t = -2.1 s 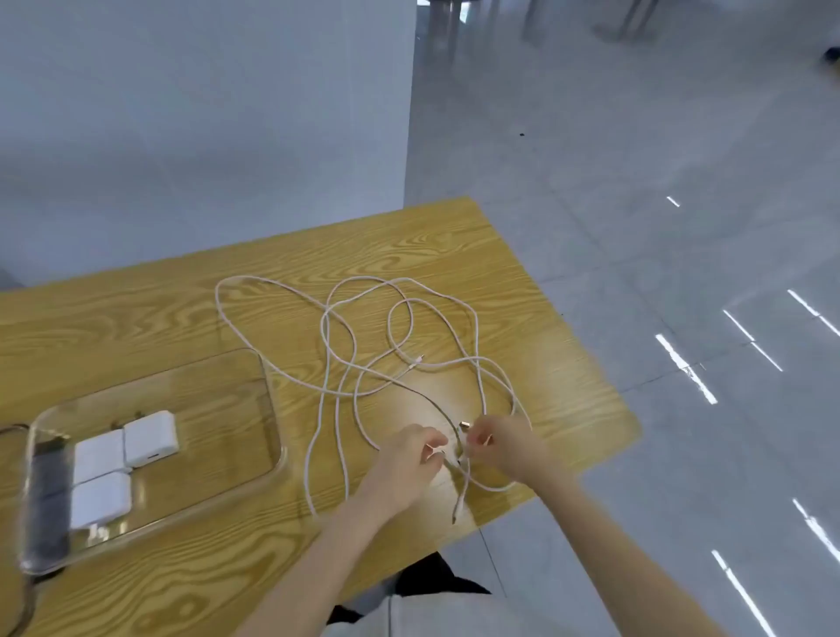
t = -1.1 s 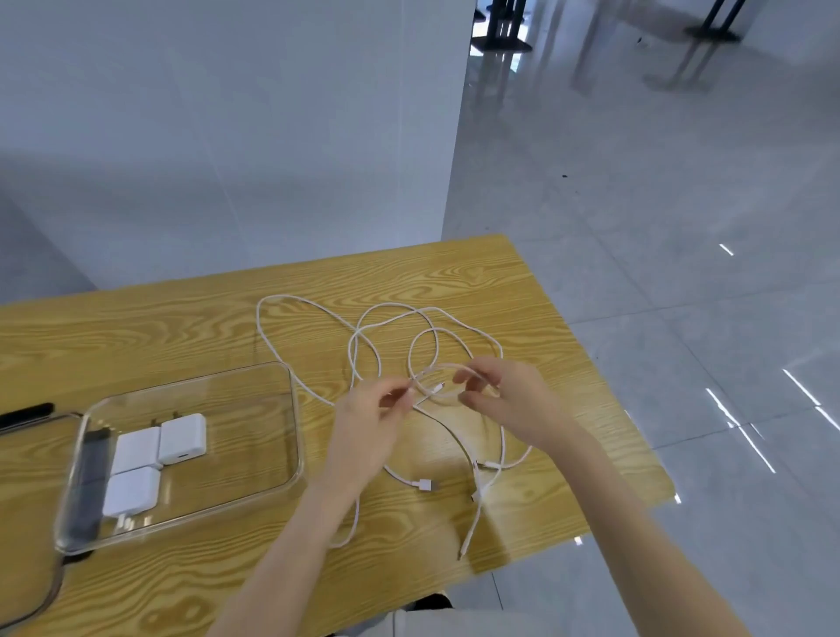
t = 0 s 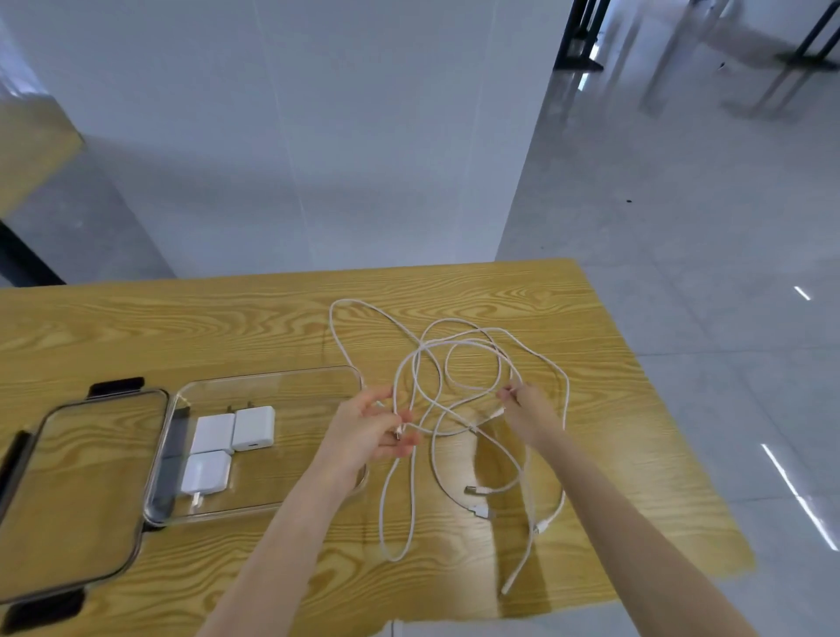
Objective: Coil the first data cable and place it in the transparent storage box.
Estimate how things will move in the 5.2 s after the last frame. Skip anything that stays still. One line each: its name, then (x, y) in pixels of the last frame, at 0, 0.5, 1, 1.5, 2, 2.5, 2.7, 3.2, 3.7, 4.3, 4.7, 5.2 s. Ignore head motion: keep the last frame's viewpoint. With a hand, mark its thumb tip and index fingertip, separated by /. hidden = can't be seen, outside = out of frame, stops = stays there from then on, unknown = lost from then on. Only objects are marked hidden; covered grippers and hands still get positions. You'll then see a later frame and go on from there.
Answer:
white data cable (first): (459, 361) (401, 309) (343, 328) (271, 385) (287, 407) (301, 380) (286, 379) (278, 404) (261, 420) (253, 414) (291, 417) (266, 412)
left hand: (400, 421)/(402, 394) (346, 390)/(362, 386) (263, 393)/(283, 385) (225, 315)/(246, 311) (280, 375)/(294, 405) (269, 349)/(283, 374) (253, 308)/(262, 322) (292, 364)/(298, 401) (267, 378)/(245, 411) (225, 318)/(232, 330) (290, 388)/(286, 418) (243, 375)/(230, 409)
right hand: (505, 391)/(501, 408) (454, 286)/(445, 294) (389, 354)/(386, 366) (299, 410)/(312, 420) (295, 390)/(315, 394) (325, 342)/(314, 362) (305, 397)/(283, 399) (265, 412)/(277, 424) (256, 372)/(289, 386) (257, 456)/(246, 464) (253, 415)/(266, 416) (283, 391)/(298, 388)

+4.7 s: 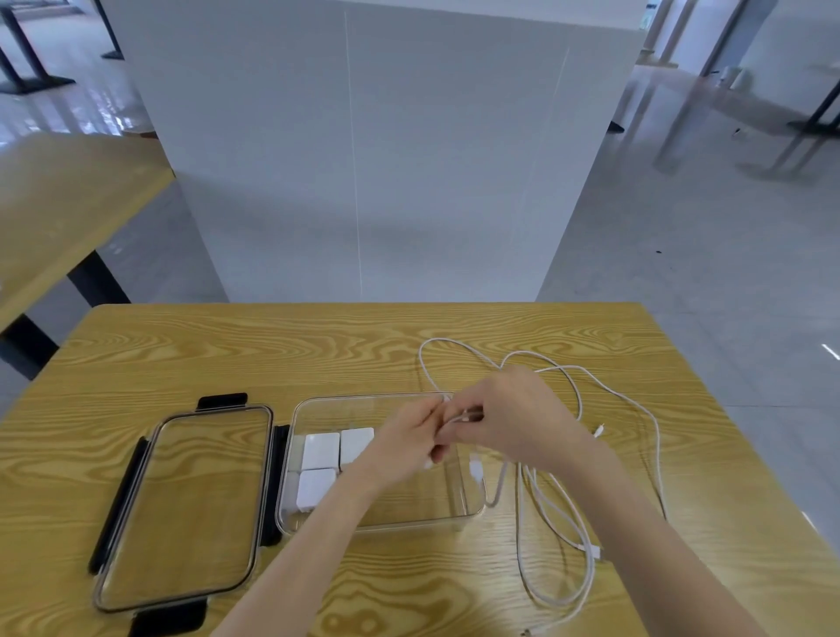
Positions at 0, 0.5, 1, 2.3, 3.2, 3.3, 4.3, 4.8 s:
white data cable (first): (457, 433) (439, 427) (436, 404) (397, 364) (436, 446) (436, 459) (430, 412) (405, 404)
left hand: (444, 406)/(447, 434) (427, 389)/(421, 419) (414, 363)/(410, 392) (356, 329)/(363, 336) (444, 425)/(439, 461) (448, 418)/(438, 463) (415, 405)/(417, 433) (382, 391)/(385, 423)
right hand: (432, 428)/(437, 430) (444, 408)/(455, 407) (484, 386)/(469, 381) (435, 396)/(430, 405) (452, 398)/(441, 388) (455, 416)/(440, 396) (429, 388)/(446, 414) (468, 424)/(485, 436)

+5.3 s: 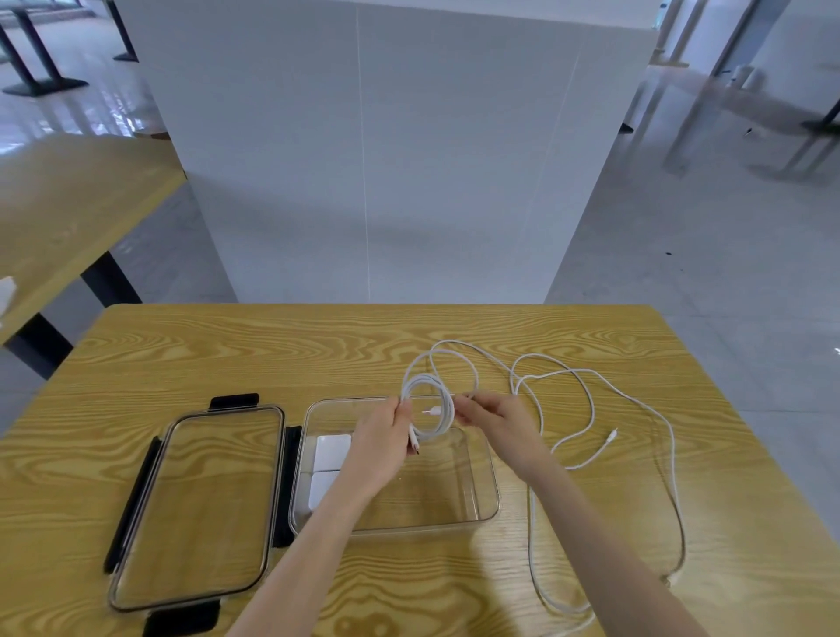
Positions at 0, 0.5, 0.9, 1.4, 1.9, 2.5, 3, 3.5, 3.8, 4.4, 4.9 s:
white data cable (first): (428, 405) (429, 410) (405, 401) (387, 386) (416, 397) (431, 400) (405, 397) (422, 406) (429, 414) (458, 461) (452, 453)
left hand: (405, 397)/(412, 428) (411, 408)/(421, 430) (386, 404)/(399, 421) (372, 393)/(387, 404) (409, 404)/(427, 413) (416, 406)/(430, 425) (389, 404)/(406, 416) (409, 413)/(428, 426) (412, 422)/(428, 440) (431, 451)/(440, 465) (438, 441)/(448, 458)
right hand: (456, 400)/(445, 415) (436, 388)/(423, 407) (425, 432)/(434, 426) (458, 454)/(467, 460) (432, 425)/(414, 405) (433, 409)/(448, 388) (453, 422)/(454, 436) (450, 414)/(438, 408) (425, 429)/(424, 411) (410, 440)/(405, 422) (421, 414)/(441, 435)

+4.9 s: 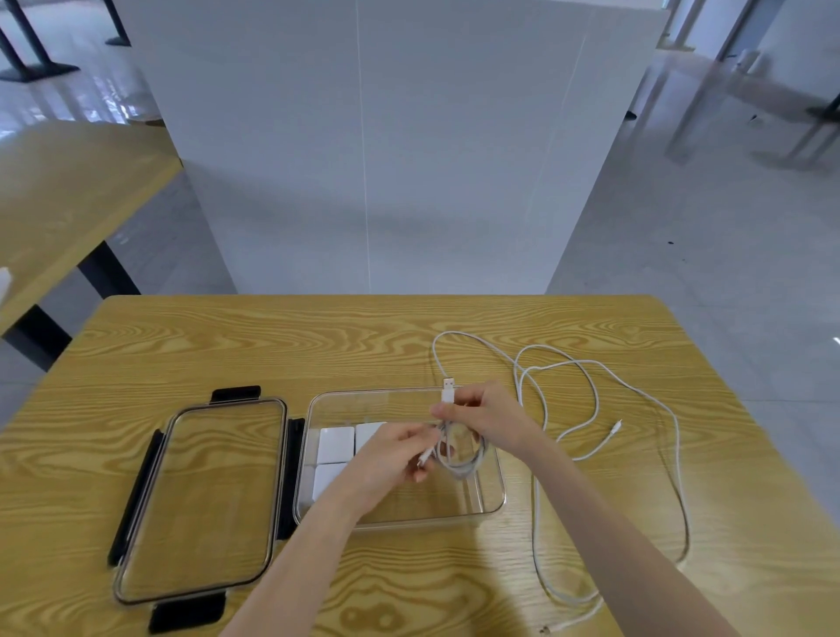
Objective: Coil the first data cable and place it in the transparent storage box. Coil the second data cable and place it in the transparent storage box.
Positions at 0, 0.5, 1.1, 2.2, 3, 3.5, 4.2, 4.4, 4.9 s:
white data cable (first): (458, 447) (431, 456) (434, 444) (435, 448) (439, 442) (457, 438) (446, 437) stops
left hand: (444, 434)/(454, 451) (433, 437)/(431, 447) (424, 413)/(430, 409) (429, 428)/(425, 435) (415, 427)/(411, 411) (460, 408)/(456, 394) (644, 523)/(632, 514) (621, 538)/(603, 523) (609, 502)/(610, 495)
right hand: (426, 407)/(447, 428) (437, 415)/(433, 421) (453, 421)/(446, 408) (448, 443)/(442, 404) (457, 443)/(452, 402) (508, 403)/(495, 383) (651, 496)/(655, 492) (668, 503)/(668, 495) (691, 512)/(677, 498)

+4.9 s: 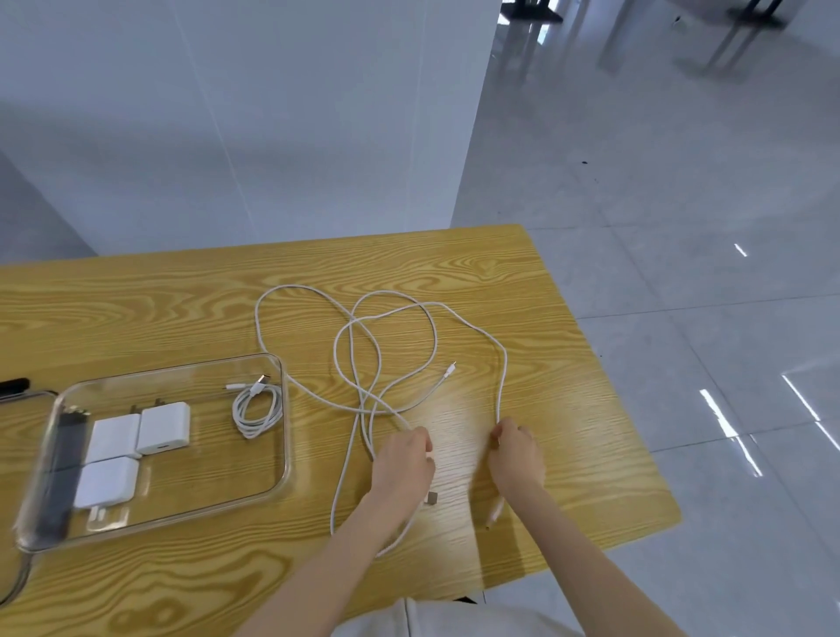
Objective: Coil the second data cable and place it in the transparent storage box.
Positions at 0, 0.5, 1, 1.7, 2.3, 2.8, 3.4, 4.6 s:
white data cable (second): (420, 357) (416, 342) (342, 346) (270, 345) (182, 380) (197, 407) (206, 380) (200, 410)
left hand: (420, 451)/(426, 443) (394, 370)/(398, 364) (322, 399)/(343, 403) (199, 405)/(218, 432) (90, 295)/(120, 296) (172, 405)/(171, 425) (123, 344)/(125, 370) (167, 373)/(164, 422)
right hand: (505, 446)/(499, 433) (453, 377)/(452, 360) (318, 359)/(306, 324) (249, 316)/(226, 292) (95, 442)/(138, 460) (118, 415)/(115, 418) (178, 370)/(129, 409) (123, 396)/(114, 397)

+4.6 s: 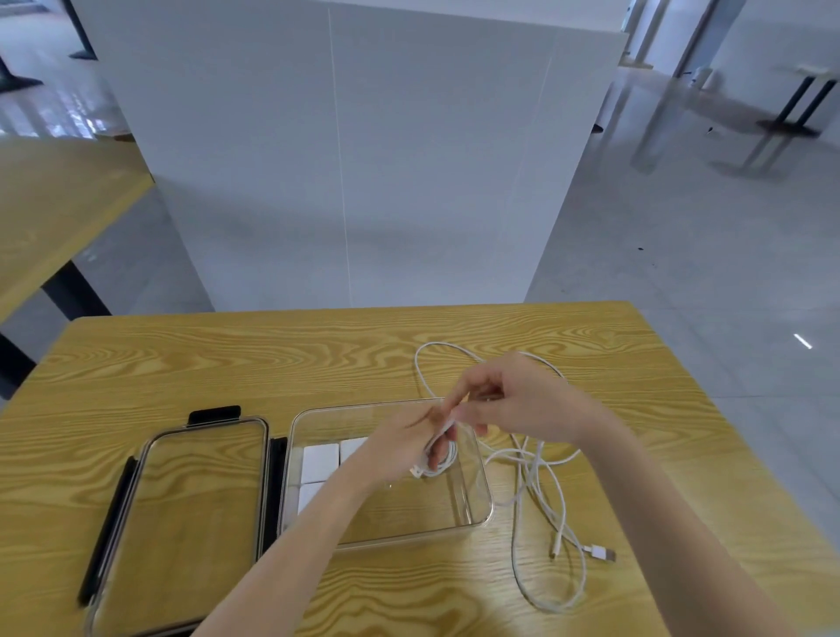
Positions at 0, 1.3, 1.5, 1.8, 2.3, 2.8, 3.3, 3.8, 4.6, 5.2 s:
white data cable (second): (440, 439) (439, 439) (432, 419) (390, 395) (435, 466) (417, 429) (427, 431) (429, 426) stops
left hand: (449, 400)/(450, 441) (430, 387)/(444, 454) (429, 377)/(435, 404) (363, 339)/(372, 353) (451, 429)/(443, 472) unknown
right hand: (449, 412)/(439, 413) (446, 399)/(451, 388) (445, 388)/(440, 391) (423, 454)/(395, 437) (443, 445)/(444, 442) (428, 391)/(436, 435) (436, 408)/(447, 438) (446, 405)/(453, 441) (479, 378)/(465, 384) (444, 405)/(421, 417)

